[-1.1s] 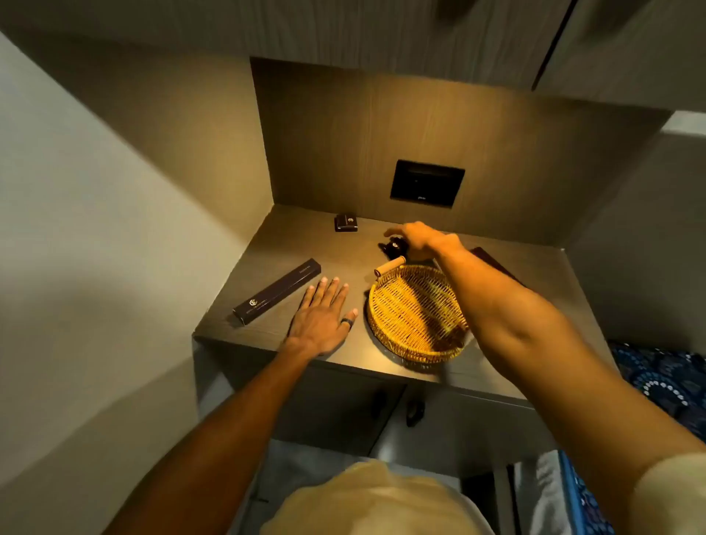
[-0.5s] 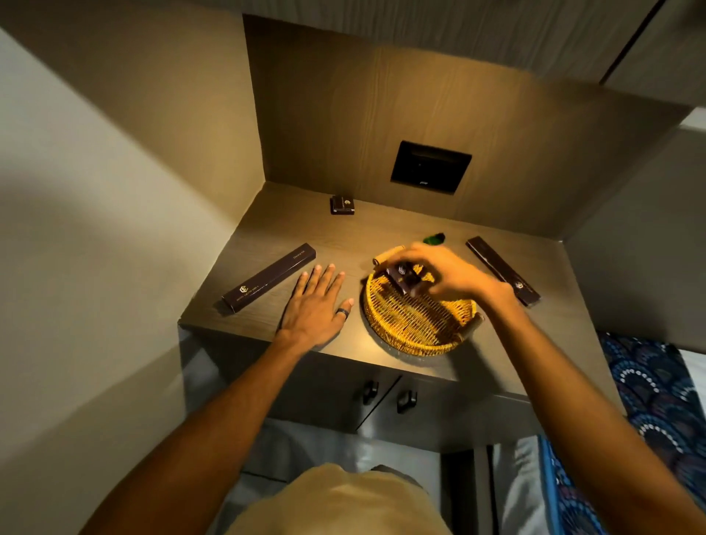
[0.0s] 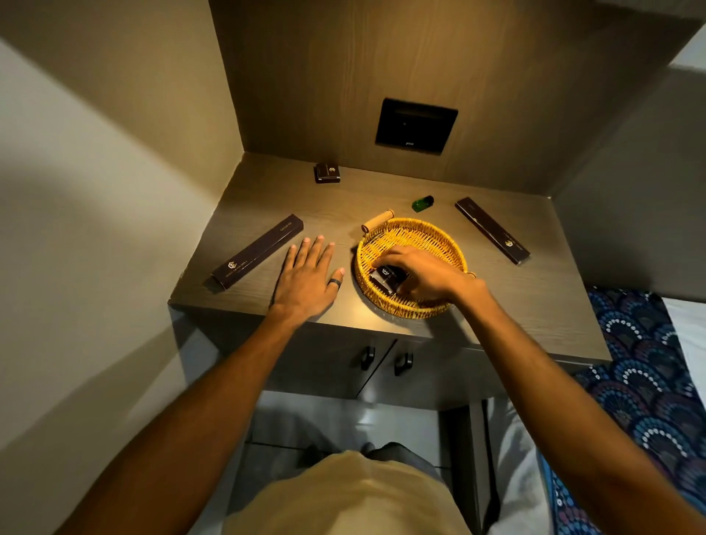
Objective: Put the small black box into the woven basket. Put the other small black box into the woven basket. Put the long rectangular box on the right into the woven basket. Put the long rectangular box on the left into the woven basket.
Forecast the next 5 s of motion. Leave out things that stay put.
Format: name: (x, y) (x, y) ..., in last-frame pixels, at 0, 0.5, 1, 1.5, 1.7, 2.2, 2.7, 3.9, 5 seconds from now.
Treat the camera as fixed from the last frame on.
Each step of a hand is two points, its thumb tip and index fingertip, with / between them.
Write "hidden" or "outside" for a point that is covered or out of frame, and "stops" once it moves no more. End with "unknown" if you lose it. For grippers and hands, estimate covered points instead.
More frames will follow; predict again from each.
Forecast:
small black box: (327, 173) (327, 173) (322, 171) (345, 165) (398, 227) (408, 261) stops
long dark rectangular box: (492, 229) (492, 229) (492, 229) (492, 229) (492, 229) (492, 229) (492, 229) (442, 273) (445, 264)
long dark rectangular box: (257, 252) (257, 252) (257, 252) (257, 252) (257, 252) (257, 252) (257, 252) (257, 252) (301, 196)
right hand: (401, 292)/(375, 262) (361, 208)/(356, 178) (330, 190)/(330, 161) (354, 185)/(342, 153) (416, 241)/(385, 214) (423, 277)/(396, 252) (430, 264)/(407, 223) (471, 261)/(443, 243) (346, 202)/(330, 174)

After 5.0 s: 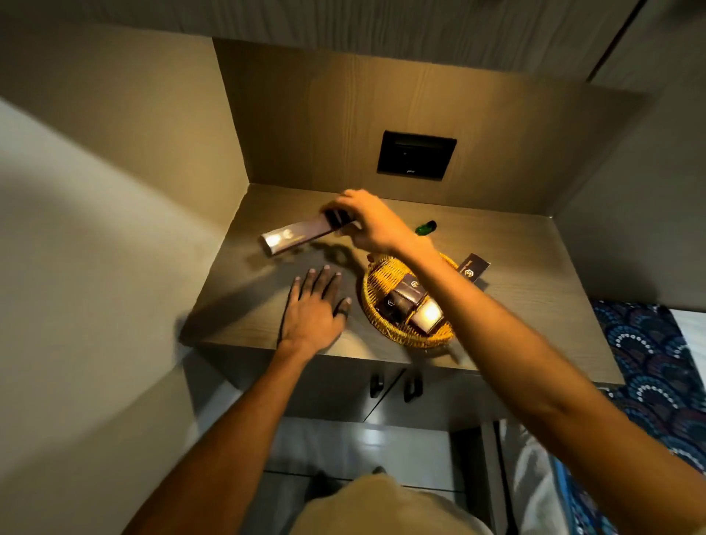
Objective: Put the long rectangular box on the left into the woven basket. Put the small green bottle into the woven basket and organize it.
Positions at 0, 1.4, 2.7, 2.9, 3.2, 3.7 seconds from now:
long dark rectangular box: (307, 231) (403, 257) stops
small green bottle: (426, 228) hidden (432, 268) stops
left hand: (344, 301)/(335, 272) (345, 300)/(335, 272) (345, 299)/(335, 272) (345, 300)/(335, 272) (344, 285)/(337, 259) (382, 261)/(389, 228)
right hand: (351, 234)/(335, 208) (451, 231)/(432, 193) (435, 277)/(424, 262) (433, 277)/(421, 258) (449, 271)/(452, 253) (458, 297)/(478, 270)

